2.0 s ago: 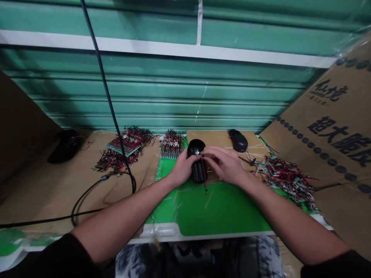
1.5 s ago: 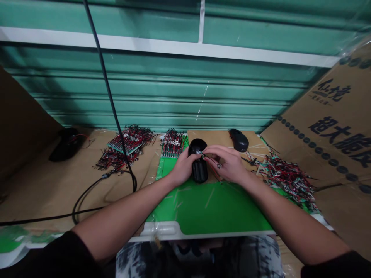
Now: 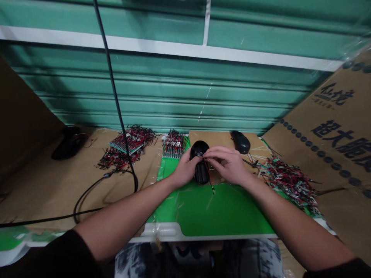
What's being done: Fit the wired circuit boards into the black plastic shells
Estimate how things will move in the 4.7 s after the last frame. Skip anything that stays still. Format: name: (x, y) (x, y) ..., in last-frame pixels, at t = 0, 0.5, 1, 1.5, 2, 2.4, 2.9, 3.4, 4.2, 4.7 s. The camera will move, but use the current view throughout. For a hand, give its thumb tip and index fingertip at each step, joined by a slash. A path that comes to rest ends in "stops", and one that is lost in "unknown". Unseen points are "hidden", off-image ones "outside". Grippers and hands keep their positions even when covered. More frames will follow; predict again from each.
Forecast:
black plastic shell: (201, 162) (200, 162) (201, 162) (202, 163) (193, 154) (192, 156) (190, 154) (204, 170) stops
small circuit board with red and black wires: (205, 162) (206, 162) (204, 164) (206, 165) (198, 161) (198, 160) (200, 155) (214, 154) stops
left hand: (205, 156)/(203, 152) (204, 156)/(203, 152) (204, 156)/(203, 150) (206, 158)/(204, 152) (195, 148)/(194, 149) (198, 148)/(195, 150) (197, 149)/(195, 151) (212, 165)/(210, 154) (213, 165)/(211, 157) (209, 162)/(213, 157)
right hand: (208, 158)/(203, 158) (209, 159)/(205, 157) (207, 159)/(207, 154) (204, 159)/(207, 160) (209, 172)/(205, 163) (205, 176)/(199, 167) (209, 158)/(207, 157) (211, 154)/(210, 155) (211, 155)/(211, 158) (210, 154)/(212, 153)

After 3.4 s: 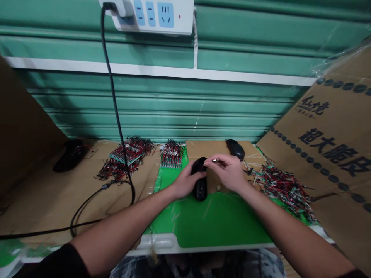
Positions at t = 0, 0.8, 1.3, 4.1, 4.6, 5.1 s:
black plastic shell: (235, 149) (235, 149) (235, 149) (201, 174) (201, 165) (210, 193)
strip of wired circuit boards: hidden hidden hidden (232, 147) (230, 149) (213, 145)
right hand: (205, 163)/(205, 164) (204, 164)/(205, 166) (204, 163)/(206, 162) (206, 165)/(206, 165) (225, 155)/(231, 157) (211, 158)/(218, 155)

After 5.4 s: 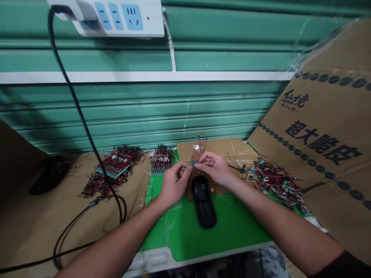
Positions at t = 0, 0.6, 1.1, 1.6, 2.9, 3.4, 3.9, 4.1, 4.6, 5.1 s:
strip of wired circuit boards: (197, 154) (196, 158) (201, 154) (197, 156) (194, 165) (196, 160) (199, 155) stops
small circuit board with red and black wires: hidden hidden (186, 160) (186, 160) (185, 156) (193, 161) (193, 164) stops
left hand: (192, 168)/(192, 174) (195, 173)/(191, 178) (188, 166)/(186, 170) (188, 165)/(186, 168) (188, 161)/(186, 162) (194, 166)/(193, 167) (194, 166)/(191, 165) (192, 165)/(190, 166) (194, 166)/(190, 165) (191, 163)/(189, 167)
right hand: (194, 166)/(200, 164) (195, 170)/(199, 167) (202, 165)/(203, 163) (202, 166)/(201, 164) (205, 161)/(206, 168) (198, 162)/(195, 158) (194, 170)/(192, 170) (195, 168)/(193, 166) stops

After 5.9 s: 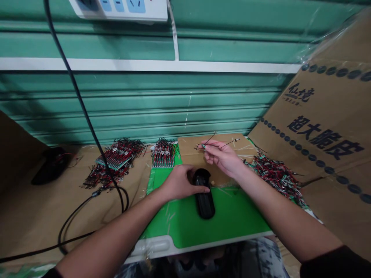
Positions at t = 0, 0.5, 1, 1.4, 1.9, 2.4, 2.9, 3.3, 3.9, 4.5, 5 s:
black plastic shell: (203, 193) (184, 168) (188, 166) (189, 166) (190, 167) (189, 166) (182, 162) (181, 162) (186, 167) (194, 175) (195, 175)
small circuit board with red and black wires: (206, 146) (203, 151) (196, 161) (196, 163) (196, 163) (196, 165) (188, 164) (190, 162) (196, 156) (199, 162) (198, 162)
left hand: (209, 190)/(197, 181) (189, 156)/(186, 160) (193, 163)/(190, 158) (195, 163)/(191, 157) (195, 162)/(192, 156) (194, 161)/(190, 154) (185, 157)/(181, 154) (183, 154)/(183, 154) (186, 155)/(191, 159) (201, 171)/(200, 159) (201, 168)/(200, 159)
right hand: (206, 148)/(203, 144) (200, 153)/(200, 148) (194, 163)/(192, 160) (195, 163)/(192, 160) (195, 162)/(192, 160) (194, 162)/(195, 160) (198, 172)/(194, 162) (197, 165)/(195, 162) (202, 154)/(201, 155) (200, 159)/(199, 161) (199, 160)/(197, 161)

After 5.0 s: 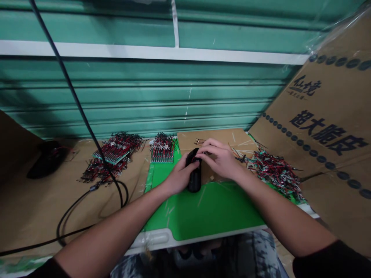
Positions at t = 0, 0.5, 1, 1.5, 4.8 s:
left hand: (200, 162)/(200, 154) (200, 160)/(203, 156) (198, 158)/(196, 158) (197, 156)/(195, 156) (203, 170)/(202, 175)
right hand: (199, 154)/(197, 156) (199, 157)/(197, 158) (201, 155)/(198, 154) (202, 162)/(196, 160) unknown

